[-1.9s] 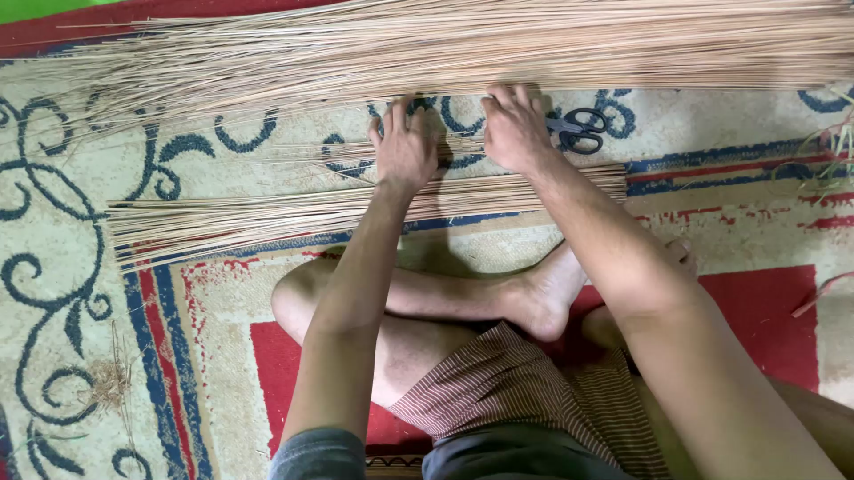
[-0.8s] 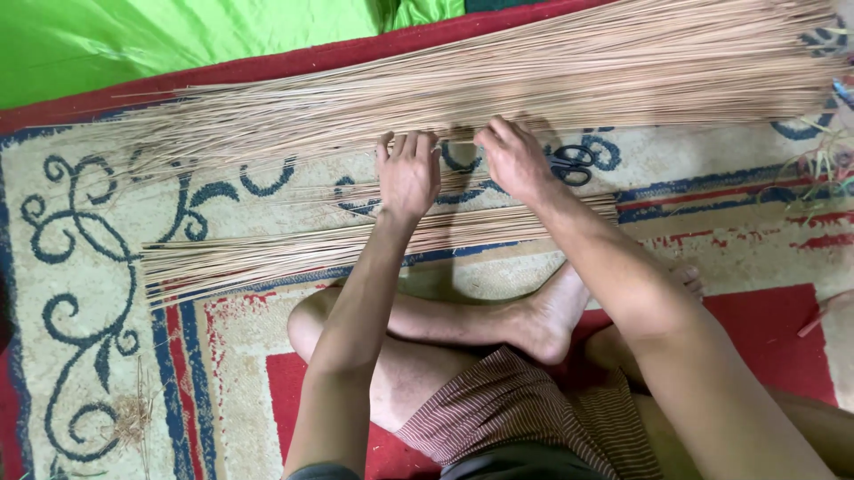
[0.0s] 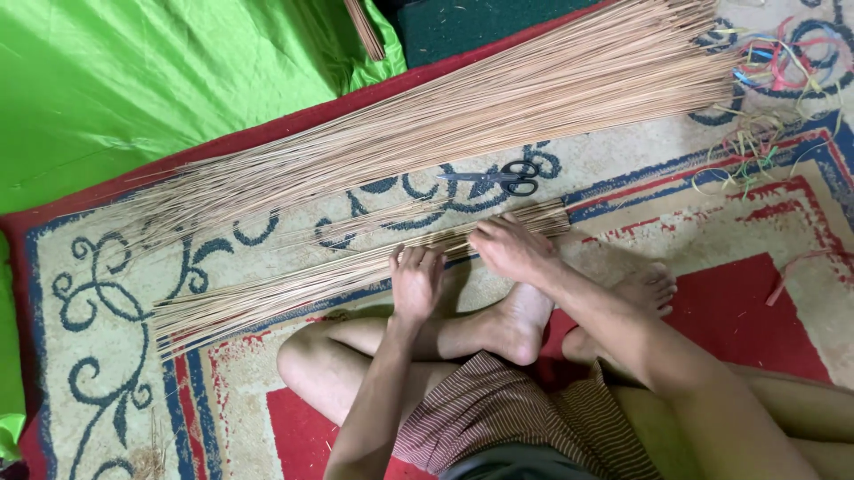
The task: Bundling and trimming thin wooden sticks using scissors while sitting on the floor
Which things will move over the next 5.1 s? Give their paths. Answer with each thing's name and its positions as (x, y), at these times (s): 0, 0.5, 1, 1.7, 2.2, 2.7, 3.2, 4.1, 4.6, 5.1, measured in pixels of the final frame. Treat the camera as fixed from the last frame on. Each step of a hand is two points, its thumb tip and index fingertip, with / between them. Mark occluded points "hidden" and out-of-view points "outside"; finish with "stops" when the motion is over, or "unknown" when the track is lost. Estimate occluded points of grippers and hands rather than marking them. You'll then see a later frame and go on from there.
few long thin sticks: (454, 237) (465, 232) (467, 228) (406, 263) (396, 249) (389, 255) (392, 254) (408, 236) stops
left hand: (444, 257)/(442, 257) (423, 254)/(424, 251) (426, 249)/(427, 248) (455, 248)/(452, 249) (443, 238)/(440, 237) (435, 245)/(433, 245) (431, 251)/(429, 252) (419, 235)/(419, 233) (418, 232)/(420, 234) (419, 235)/(420, 242)
right hand: (479, 245)/(476, 244) (506, 229)/(508, 227) (514, 226)/(514, 219) (511, 229)/(515, 221) (560, 199)/(560, 191) (563, 214)/(561, 208) (561, 221)/(560, 218) (564, 182)/(563, 170) (575, 165)/(577, 153) (566, 173)/(573, 157)

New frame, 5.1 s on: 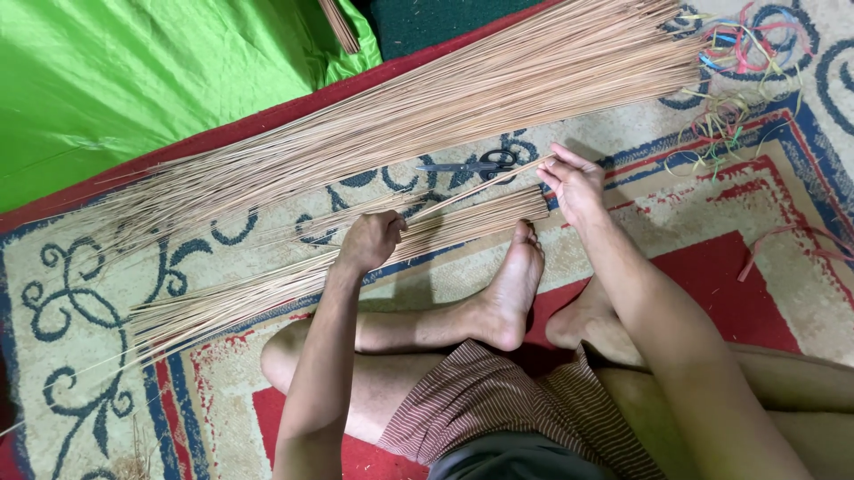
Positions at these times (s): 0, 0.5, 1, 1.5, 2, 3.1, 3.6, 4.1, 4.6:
few long thin sticks: (390, 228) (396, 225) (401, 234) (440, 228) (456, 229) (479, 233) (500, 227) (509, 213) (507, 221)
left hand: (403, 226)/(404, 234) (412, 224)/(413, 230) (442, 235)/(445, 239) (427, 242)/(429, 241) (428, 251)/(431, 252) (440, 265)/(433, 266) (444, 268)/(436, 267) (417, 253)/(419, 252) (430, 261)/(424, 263)
right hand: (545, 160)/(552, 144) (550, 161)/(562, 143) (474, 224)/(467, 224) (479, 231)/(477, 231) (481, 236)/(480, 235) (474, 240)/(474, 241) (474, 243)/(475, 241) (496, 223)/(497, 224) (493, 237)/(496, 240)

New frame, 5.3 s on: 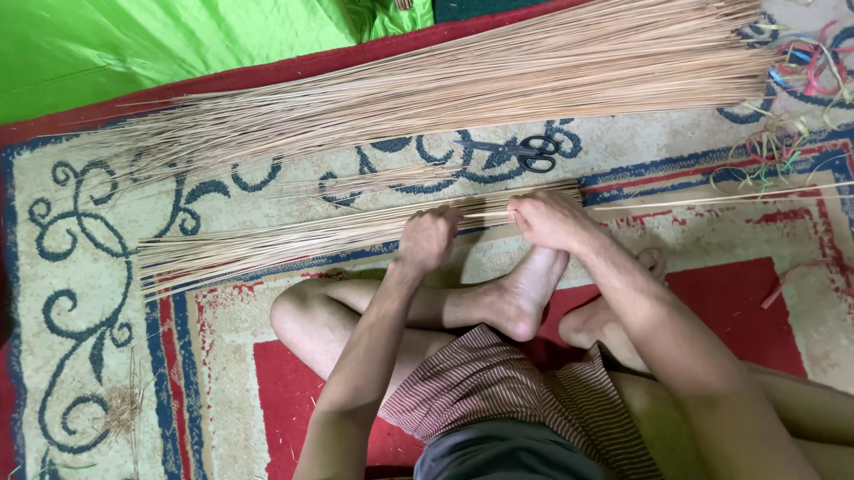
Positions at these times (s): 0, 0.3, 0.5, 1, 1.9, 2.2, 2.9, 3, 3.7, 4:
black-handled scissors: (518, 152) (518, 152) (518, 152) (518, 152) (470, 163) (465, 172) (442, 175) (439, 175) (432, 171) (434, 163)
few long thin sticks: (554, 209) (582, 229) (580, 220) (554, 231) (517, 222) (517, 225) (520, 221) (518, 221) (519, 221) (541, 231)
left hand: (452, 233)/(453, 230) (464, 225)/(469, 212) (476, 229)/(467, 220) (450, 204)/(449, 191) (444, 200)/(447, 189) (450, 199)/(455, 188) stops
right hand: (519, 218)/(517, 223) (505, 228)/(498, 230) (503, 210)/(503, 216) (494, 200)/(495, 211) (480, 182)/(497, 160) (478, 185)/(490, 160) (457, 180)/(467, 159) (451, 180)/(461, 161) (441, 179)/(459, 155) (461, 164)/(468, 152)

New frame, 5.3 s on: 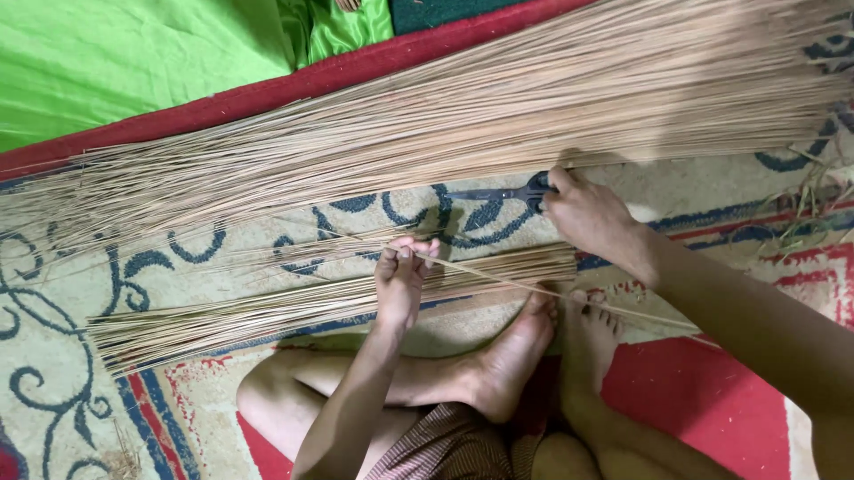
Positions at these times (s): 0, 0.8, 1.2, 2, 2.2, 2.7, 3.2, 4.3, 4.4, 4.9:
black-handled scissors: (523, 193) (524, 172) stops
few long thin sticks: (547, 292) (501, 305) (518, 289) (501, 274) (481, 290) (448, 275) (386, 306) (372, 282) (372, 282) hidden
small bundle of trimmed sticks: (334, 301) (334, 301) (334, 301) (334, 301) (334, 301) (334, 301) (334, 301) (334, 301) (334, 301) (334, 275)
left hand: (403, 249)/(410, 240) (400, 304)/(411, 289) (372, 306)/(379, 298) (396, 294)/(393, 292) (463, 303)/(454, 296) (392, 298)/(389, 297) (444, 299)/(447, 296) (461, 263)/(458, 257) stops
right hand: (549, 217)/(558, 211) (426, 305)/(426, 310) (510, 296)/(508, 294) (541, 278)/(537, 277) (504, 297)/(504, 297) (553, 265)/(550, 262) (525, 283)/(521, 281) (573, 241)/(574, 229) stops

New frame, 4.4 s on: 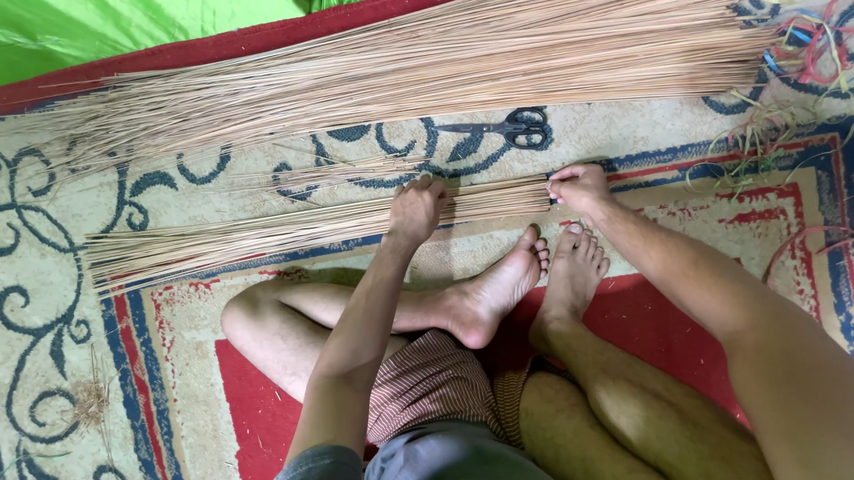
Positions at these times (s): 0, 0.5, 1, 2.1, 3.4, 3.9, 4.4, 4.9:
left hand: (445, 203)/(442, 198) (445, 201)/(441, 196) (404, 208)/(399, 201) (409, 217)/(405, 204) stops
right hand: (548, 185)/(549, 177) (549, 185)/(548, 176) (553, 186)/(553, 177) (547, 195)/(542, 190) (551, 200)/(550, 191) (559, 193)/(555, 185) (557, 195)/(551, 186) (557, 205)/(552, 194)

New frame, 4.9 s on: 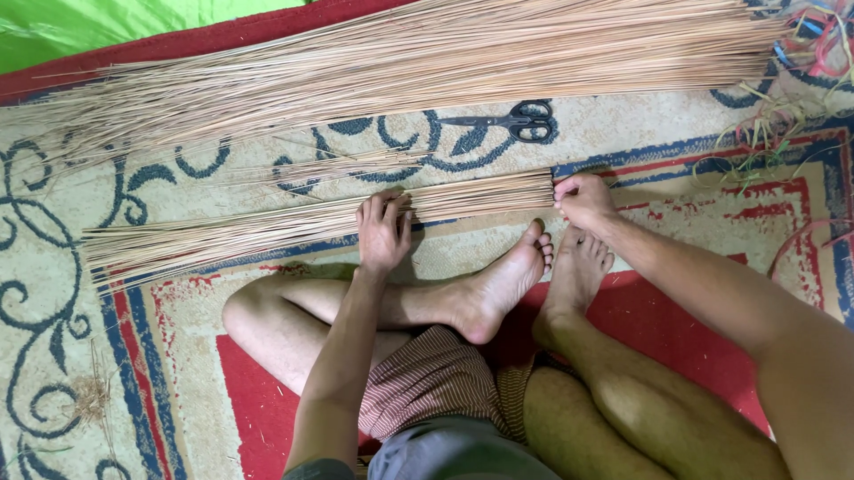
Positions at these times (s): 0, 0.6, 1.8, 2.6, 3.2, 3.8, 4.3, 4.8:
small bundle of trimmed sticks: (324, 220) (324, 221) (322, 221) (308, 228) (299, 226) (283, 229) (271, 230) (282, 230)
left hand: (410, 213)/(405, 200) (409, 213)/(406, 200) (408, 213)/(405, 201) (386, 236)/(375, 200) (310, 199)/(299, 206) (313, 201)/(308, 194) (312, 207)/(314, 193) (326, 167)/(327, 165)
right hand: (560, 201)/(555, 190) (558, 203)/(554, 192) (566, 178)/(551, 161) (529, 217)/(517, 177) (478, 196)/(479, 163) (357, 161)/(357, 152) (345, 160)/(348, 158) (375, 125)/(377, 121)

